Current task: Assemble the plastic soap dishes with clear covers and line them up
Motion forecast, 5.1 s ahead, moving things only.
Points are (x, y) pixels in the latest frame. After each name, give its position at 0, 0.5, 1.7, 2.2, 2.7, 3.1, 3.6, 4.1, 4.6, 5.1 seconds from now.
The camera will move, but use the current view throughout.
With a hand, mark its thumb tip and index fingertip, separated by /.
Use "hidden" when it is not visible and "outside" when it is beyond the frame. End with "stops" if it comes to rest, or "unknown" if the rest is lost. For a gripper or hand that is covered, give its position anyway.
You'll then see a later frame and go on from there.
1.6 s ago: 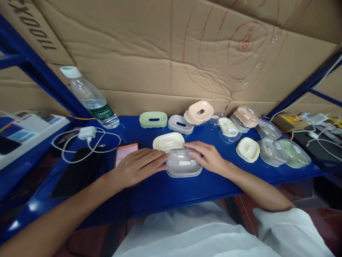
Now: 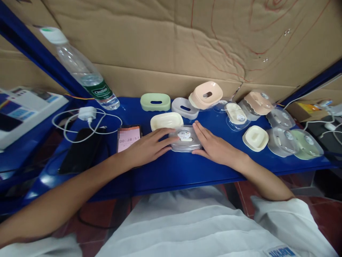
grey soap dish: (185, 141) (185, 140) (215, 123) stops
clear cover with sticker: (185, 137) (184, 137) (215, 120) stops
cream soap dish base: (167, 121) (167, 121) (181, 144) (179, 144) (179, 143) (180, 139) stops
grey slotted soap tray: (185, 108) (185, 108) (183, 108) (182, 123) (179, 141) (179, 139) (185, 140) stops
clear cover with sticker: (238, 120) (238, 120) (238, 120) (238, 120) (238, 120) (238, 120) (238, 120) (238, 120) (233, 113) (209, 122)
green slotted soap tray: (156, 102) (156, 102) (156, 102) (156, 102) (156, 102) (156, 102) (153, 111) stops
left hand: (169, 147)/(179, 139) (169, 147)/(178, 139) (169, 153)/(174, 151) (170, 151)/(174, 147) (170, 153)/(173, 148) (160, 121)/(162, 115) (153, 122)/(153, 117) (161, 134)/(165, 125) (167, 150)/(174, 145) (173, 156)/(180, 149)
right hand: (192, 153)/(191, 123) (191, 152)/(190, 126) (186, 116)/(187, 113) (189, 135)/(189, 131) (186, 156)/(180, 149) (188, 151)/(178, 146) (188, 152)/(180, 143) (242, 131)/(233, 113) (232, 113)/(230, 105) (209, 128)/(205, 119)

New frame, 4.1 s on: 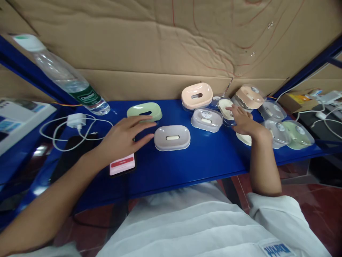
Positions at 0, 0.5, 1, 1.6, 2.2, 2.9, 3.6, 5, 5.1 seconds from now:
cream soap dish base: (172, 138) (172, 138) (172, 138) (172, 138) (175, 144) (174, 141) (167, 112) stops
grey slotted soap tray: (172, 138) (172, 138) (172, 138) (172, 138) (172, 143) (173, 140) (166, 111) stops
clear cover with sticker: (230, 116) (224, 109) (199, 120) (179, 140) (175, 139) (174, 136) (166, 108) stops
green slotted soap tray: (144, 113) (144, 113) (144, 113) (144, 113) (144, 113) (144, 113) (139, 111) (169, 129) (173, 132)
cream soap dish base: (245, 138) (245, 138) (245, 138) (245, 138) (245, 138) (245, 138) (245, 138) (210, 154) (193, 149)
left hand: (153, 136)/(157, 126) (160, 152)/(168, 146) (166, 157)/(173, 149) (165, 156)/(171, 148) (163, 153)/(168, 149) (161, 148)/(167, 144) (140, 123)/(137, 119) (160, 143)/(162, 136) (161, 144)/(164, 138)
right hand: (235, 127)/(225, 109) (224, 110)/(222, 101) (200, 126)/(196, 117) (183, 153)/(175, 135) (183, 155)/(173, 136) (182, 149)/(172, 135) (185, 141)/(179, 132) (223, 168)/(215, 168) (218, 147)/(205, 148)

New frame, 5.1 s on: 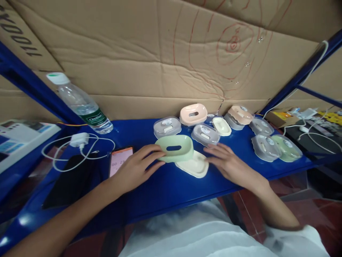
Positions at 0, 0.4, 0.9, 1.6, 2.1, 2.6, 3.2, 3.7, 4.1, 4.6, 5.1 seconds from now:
green slotted soap tray: (174, 148) (178, 154) (184, 151) (173, 155) (173, 157) (173, 157) (173, 157) (169, 156) (158, 145) (149, 138) (136, 133)
cream soap dish base: (192, 164) (183, 164) (184, 158) (173, 157) (174, 157) (174, 157) (174, 157) (170, 156) (158, 145) (149, 138) (136, 133)
clear cover with sticker: (211, 119) (211, 119) (211, 119) (211, 119) (212, 120) (179, 136) (170, 157) (170, 152) (157, 141) (148, 135) (136, 129)
peach slotted soap tray: (193, 114) (193, 114) (193, 114) (193, 114) (193, 114) (193, 114) (193, 114) (193, 114) (193, 114) (192, 114) (177, 144)
left hand: (162, 161)/(165, 155) (163, 164)/(169, 158) (164, 164)/(172, 153) (162, 167)/(169, 160) (162, 167)/(169, 160) (162, 168)/(168, 150) (164, 174)/(170, 158) (162, 166)/(167, 157) (149, 153)/(152, 145) (140, 146)/(144, 136) (131, 138)/(131, 128)
right hand: (216, 162)/(204, 163) (188, 177)/(178, 156) (195, 168)/(185, 153) (211, 125)/(205, 118) (210, 120)/(210, 116) (187, 145)/(181, 130) (177, 173)/(168, 157) (178, 164)/(168, 155) (186, 147)/(180, 133) (192, 122)/(187, 118) (181, 156)/(171, 150)

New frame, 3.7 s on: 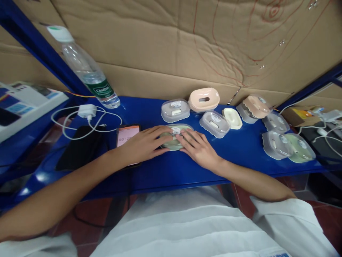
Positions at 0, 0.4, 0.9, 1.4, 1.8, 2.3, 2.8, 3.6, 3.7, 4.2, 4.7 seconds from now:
green slotted soap tray: (177, 138) (166, 126) (156, 118) (144, 111) (136, 106) stops
cream soap dish base: (177, 139) (166, 126) (156, 118) (144, 111) (137, 106) stops
clear cover with sticker: (177, 135) (165, 122) (156, 114) (144, 107) (135, 102) stops
peach slotted soap tray: (204, 99) (204, 99) (204, 98) (185, 127) (181, 131) (175, 129) (173, 128) (166, 111) (169, 117) (176, 136) (176, 134)
grey slotted soap tray: hidden hidden hidden (205, 101) (205, 101) (208, 99) (216, 104) stops
cream soap dish base: hidden hidden hidden (196, 101) (196, 101) (196, 101) (200, 101) (174, 133) (173, 134) (177, 135) (178, 134)
left hand: (168, 148)/(174, 140) (155, 133)/(159, 126) (147, 125)/(152, 116) (138, 116)/(138, 106) (167, 149)/(175, 134) (164, 145)/(171, 137) (164, 139)/(165, 137) (157, 124)/(157, 120) (161, 129)/(161, 125) (168, 150)/(172, 146) (168, 150)/(175, 144)
right hand: (183, 148)/(174, 138) (194, 133)/(190, 117) (202, 108)/(198, 102) (188, 141)/(178, 134) (182, 143)/(178, 134) (208, 101)/(210, 103) (199, 109)/(197, 107) (176, 148)/(169, 142) (178, 154)/(169, 148) (188, 143)/(181, 134) (188, 139)/(181, 127)

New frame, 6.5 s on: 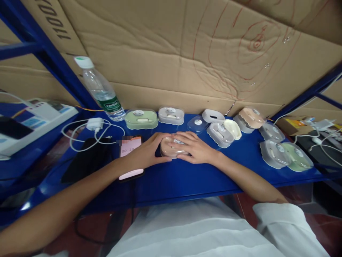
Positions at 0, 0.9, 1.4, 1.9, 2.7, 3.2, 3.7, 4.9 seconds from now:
peach slotted soap tray: (174, 147) (166, 130) stops
grey slotted soap tray: (213, 116) (213, 116) (212, 118) (193, 136) (193, 137) (193, 137) (182, 147) (174, 148)
cream soap dish base: (174, 148) (166, 131) stops
clear cover with sticker: (174, 144) (165, 127) stops
clear cover with sticker: (197, 125) (191, 143) (194, 143) (178, 159) (175, 153) (161, 136) (157, 130) (173, 145)
cream soap dish base: (233, 129) (233, 129) (233, 129) (233, 129) (228, 111) (174, 161) (174, 160) (173, 150)
left hand: (172, 160)/(172, 137) (162, 142)/(164, 129) (170, 165)/(183, 152) (170, 170)/(181, 156) (172, 166)/(176, 143) (164, 148)/(157, 122) (161, 147)/(154, 119) (173, 160)/(173, 141)
right hand: (177, 159)/(167, 145) (190, 137)/(188, 129) (207, 128)/(204, 119) (191, 138)/(187, 129) (222, 122)/(228, 110) (185, 159)/(176, 152) (186, 154)/(181, 146) (186, 154)/(179, 138)

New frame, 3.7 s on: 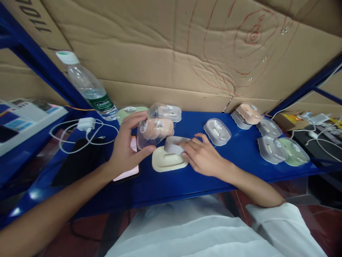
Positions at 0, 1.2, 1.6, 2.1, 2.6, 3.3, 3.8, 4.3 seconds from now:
grey soap dish: (217, 132) (217, 132) (217, 132) (217, 132) (217, 132) (217, 132) (222, 129) (221, 122)
clear cover with sticker: (217, 129) (217, 129) (217, 129) (217, 129) (217, 129) (217, 129) (221, 127) (221, 120)
grey slotted soap tray: (177, 146) (169, 147) (169, 149) (167, 150) (176, 146) (195, 126) (198, 117) (198, 117)
clear cover with sticker: (150, 128) (168, 144) (169, 145) (167, 147) (176, 142) (195, 123) (198, 115) (198, 115)
cream soap dish base: (170, 159) (169, 149) (168, 148) (167, 150) (177, 146) (195, 127) (197, 118) (197, 118)
left hand: (155, 147)/(147, 117) (169, 159)/(169, 139) (168, 160)/(172, 140) (163, 162)/(172, 141) (163, 151)/(164, 137) (154, 143)/(155, 136) (159, 147)/(164, 138) (145, 131)/(143, 121)
right hand: (182, 153)/(177, 144) (183, 153)/(175, 137) (180, 156)/(173, 137) (178, 160)/(169, 141) (184, 155)/(179, 140) (200, 135)/(192, 128) (204, 136)/(201, 120) (226, 129)/(223, 116)

